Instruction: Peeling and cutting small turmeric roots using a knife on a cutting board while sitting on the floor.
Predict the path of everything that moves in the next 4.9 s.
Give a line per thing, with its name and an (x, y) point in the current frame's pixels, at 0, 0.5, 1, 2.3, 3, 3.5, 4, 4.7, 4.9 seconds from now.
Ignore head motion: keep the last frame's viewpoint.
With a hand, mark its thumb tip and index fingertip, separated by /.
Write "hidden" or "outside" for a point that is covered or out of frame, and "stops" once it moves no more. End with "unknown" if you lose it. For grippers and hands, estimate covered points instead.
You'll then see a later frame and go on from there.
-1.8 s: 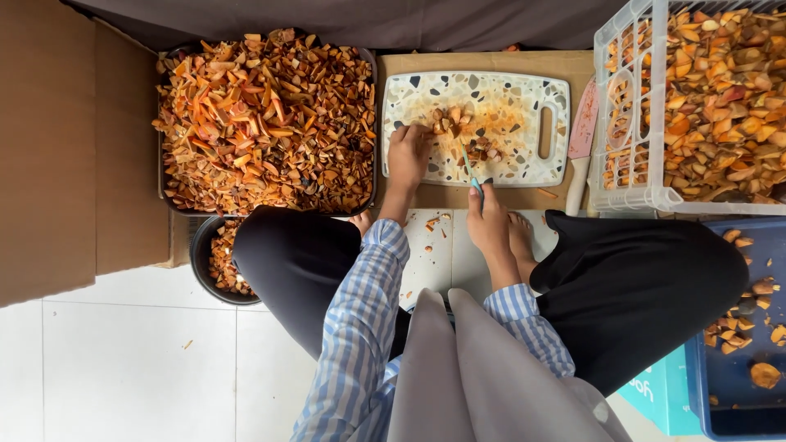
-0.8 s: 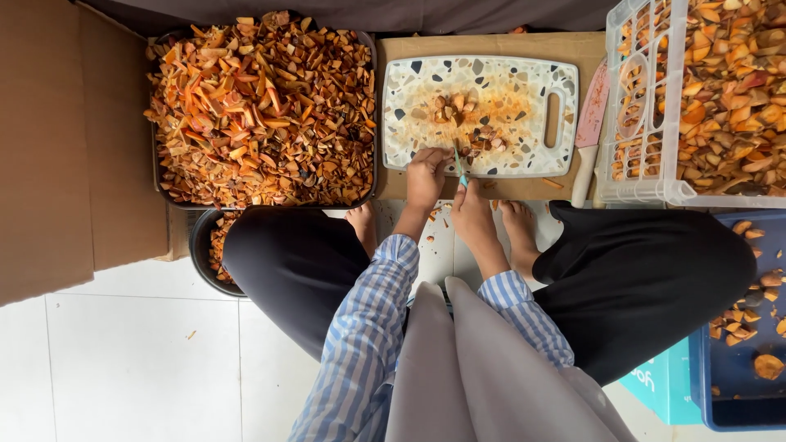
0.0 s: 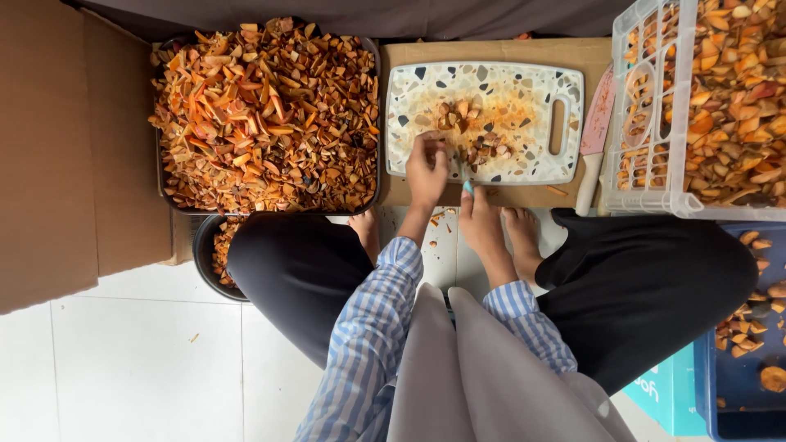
small teal knife: (465, 180) (468, 179) (465, 182) (454, 174) (452, 186) (448, 179) (470, 188) stops
small turmeric piece: hidden (429, 128) (434, 167) (441, 161) (441, 167) (438, 162) (452, 157) hidden hidden
small turmeric piece: hidden hidden hidden hidden hidden hidden hidden (448, 117) (438, 144)
left hand: (439, 152)/(438, 134) (435, 138)/(430, 124) (436, 176)/(429, 161) (442, 166)/(443, 163) (438, 165)/(441, 162) (435, 165)/(437, 161) (448, 161)/(451, 158) (461, 138)/(449, 125) (446, 152)/(432, 145)
right hand: (469, 192)/(468, 198) (468, 193)/(469, 197) (465, 196)/(468, 197) (455, 194)/(462, 194) (453, 202)/(459, 205) (448, 197)/(454, 198) (470, 199)/(475, 206) stops

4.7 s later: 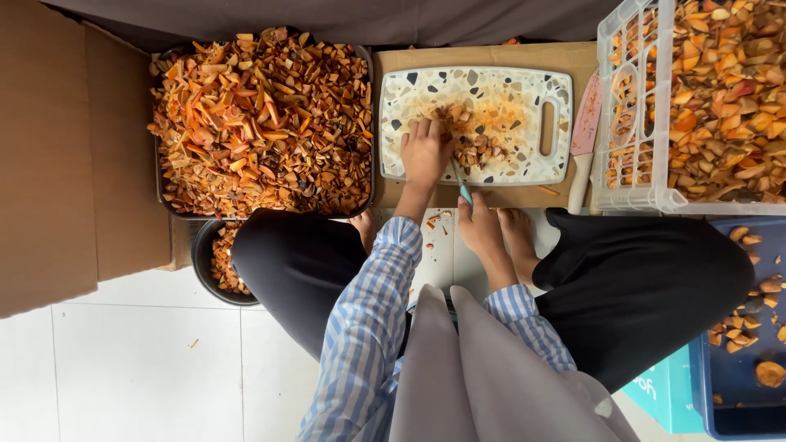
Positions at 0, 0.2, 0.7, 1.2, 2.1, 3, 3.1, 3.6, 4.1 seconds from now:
small turmeric piece: (438, 122) (430, 148) (436, 159) (436, 163) (431, 161) hidden hidden hidden hidden
small turmeric piece: hidden hidden hidden hidden hidden hidden hidden (436, 130) (435, 171)
left hand: (452, 142)/(439, 129) (438, 156)/(423, 150) (439, 165)/(435, 159) (439, 163)/(435, 164) (435, 162)/(431, 159) (420, 153)/(417, 143) (429, 144)/(428, 127) (440, 145)/(437, 137) (434, 173)/(435, 165)

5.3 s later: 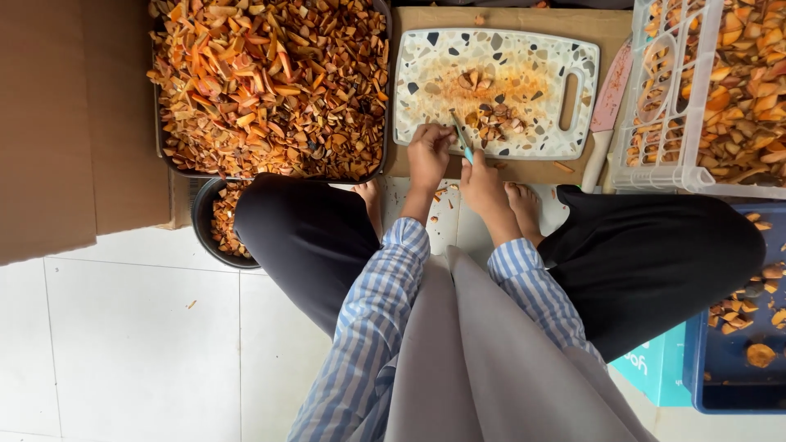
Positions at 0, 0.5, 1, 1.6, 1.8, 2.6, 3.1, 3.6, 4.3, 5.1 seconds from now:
small teal knife: (465, 146) (502, 143) (479, 148) (459, 156) (459, 157) (458, 154) (453, 152) (461, 158) (501, 139) (470, 152)
small turmeric piece: hidden hidden (445, 99) (445, 134) (448, 131) (444, 131) (444, 132) (448, 130) hidden hidden
small turmeric piece: hidden hidden hidden hidden hidden hidden hidden hidden (471, 80) (443, 130)
left hand: (453, 135)/(449, 132) (455, 86)/(453, 60) (446, 103)/(445, 94) (445, 136)/(445, 130) (444, 134)/(447, 127) (443, 133)/(445, 126) (441, 136)/(444, 129) (443, 135)/(444, 128) (474, 105)/(471, 80) (448, 136)/(447, 123)
right hand: (465, 160)/(471, 161) (491, 159)/(494, 169) (476, 163)/(477, 168) (461, 173)/(464, 176) (458, 173)/(463, 176) (459, 171)/(462, 174) (452, 168)/(459, 170) (462, 176)/(468, 180) (499, 158)/(503, 163) (473, 168)/(470, 174)

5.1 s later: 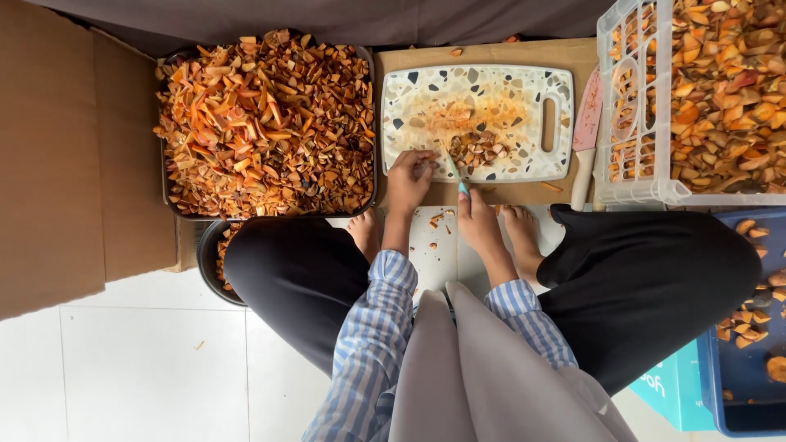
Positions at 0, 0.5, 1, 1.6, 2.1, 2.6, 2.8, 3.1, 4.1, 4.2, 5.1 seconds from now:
small teal knife: (458, 180) (447, 186) (451, 178) (466, 170) (486, 167) (471, 174) (456, 178) (454, 183) (498, 168) (530, 164) (538, 165)
handful of chopped turmeric: (476, 150) (476, 150) (476, 150) (476, 150) (476, 150) (476, 150) (476, 150) (476, 150) (476, 150) (479, 149) (466, 111)
small turmeric piece: (465, 113) (465, 113) (465, 113) (465, 113) (462, 112) (434, 151) (438, 161) (438, 166) hidden hidden hidden
left hand: (437, 166)/(434, 154) (435, 166)/(437, 162) (436, 164)/(437, 159) (452, 161)/(448, 154) (463, 120)/(468, 109) (436, 163)/(437, 154) (439, 164)/(439, 158) (436, 165)/(437, 166) (458, 178)/(436, 138) (496, 180)/(457, 122) (477, 97)/(477, 103)
right hand: (461, 195)/(461, 200) (448, 203)/(454, 205) (452, 190)/(454, 199) (463, 184)/(468, 188) (489, 182)/(484, 197) (470, 186)/(477, 189) (458, 191)/(464, 194) (455, 195)/(460, 199) (487, 182)/(490, 183) (518, 179)/(514, 185) (523, 170)/(522, 179)

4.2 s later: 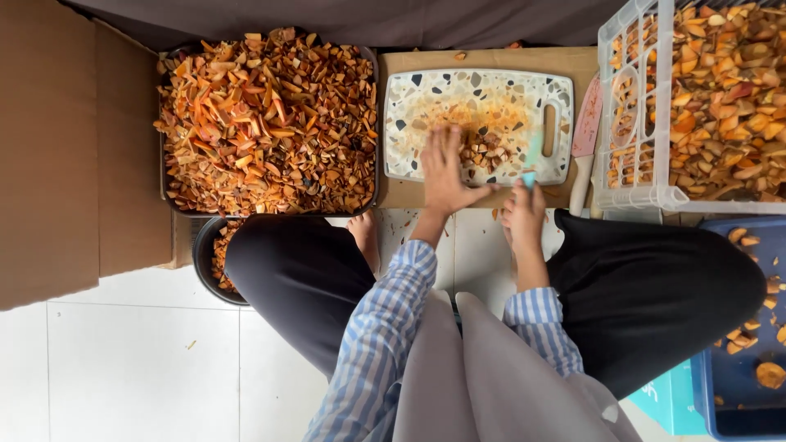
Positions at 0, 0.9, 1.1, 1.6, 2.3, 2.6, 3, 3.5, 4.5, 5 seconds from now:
small teal knife: (531, 167) (538, 169) (508, 171) (459, 195) (560, 189) (592, 206) (581, 207) (560, 198) (618, 244) outside
handful of chopped turmeric: (480, 151) (468, 114) (393, 143) (214, 261) hidden hidden hidden hidden hidden hidden
small bunch of turmeric bits: hidden hidden hidden (496, 123) (496, 123) (498, 129) (486, 124) (405, 171) hidden hidden
left hand: (497, 182)/(460, 124) (479, 101)/(478, 107) (376, 129)/(384, 143) (202, 270)/(194, 268) (328, 165)/(322, 149) (526, 149)/(512, 117) (511, 129)/(503, 124) (355, 160)/(367, 183) (384, 263)/(396, 237) outside
right hand: (518, 182)/(514, 187) (523, 174)/(522, 182) (501, 175)/(497, 185) (457, 198)/(452, 211) (544, 192)/(541, 205) (569, 209)/(568, 221) (555, 216)/(555, 228) (540, 207)/(541, 217) (589, 256)/(587, 261) outside

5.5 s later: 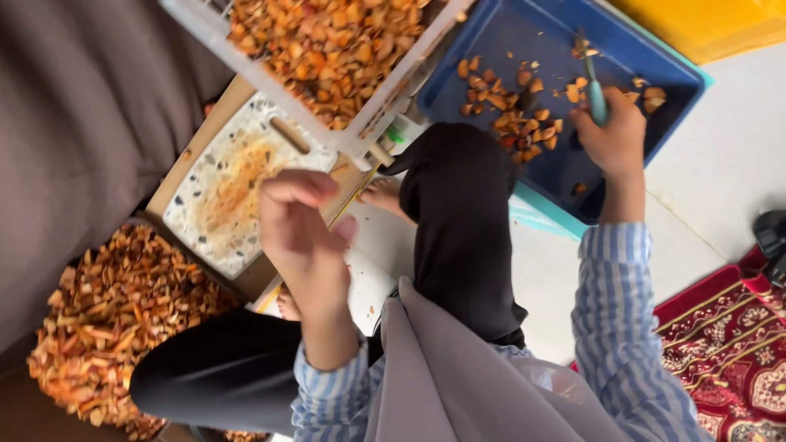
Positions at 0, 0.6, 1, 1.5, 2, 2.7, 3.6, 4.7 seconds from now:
small teal knife: (592, 83) (531, 44) (493, 50) (501, 43) (587, 67) (609, 91) (562, 115) (544, 132)
handful of turmeric chunks: hidden hidden hidden hidden (467, 85) (515, 119) (483, 103) (479, 103)
left hand: (351, 214)/(319, 205) (651, 246)/(684, 305) (510, 234)/(562, 242) (469, 61)/(472, 67) (483, 107)/(484, 95) (515, 101)/(538, 102) (482, 81)/(501, 78) (478, 79)/(492, 84)
right hand: (575, 111)/(584, 108) (522, 65)/(536, 70) (482, 73)/(495, 72) (491, 76)/(500, 79) (558, 85)/(568, 85) (589, 91)/(566, 101) (551, 140)/(567, 142) (527, 164)/(544, 163)

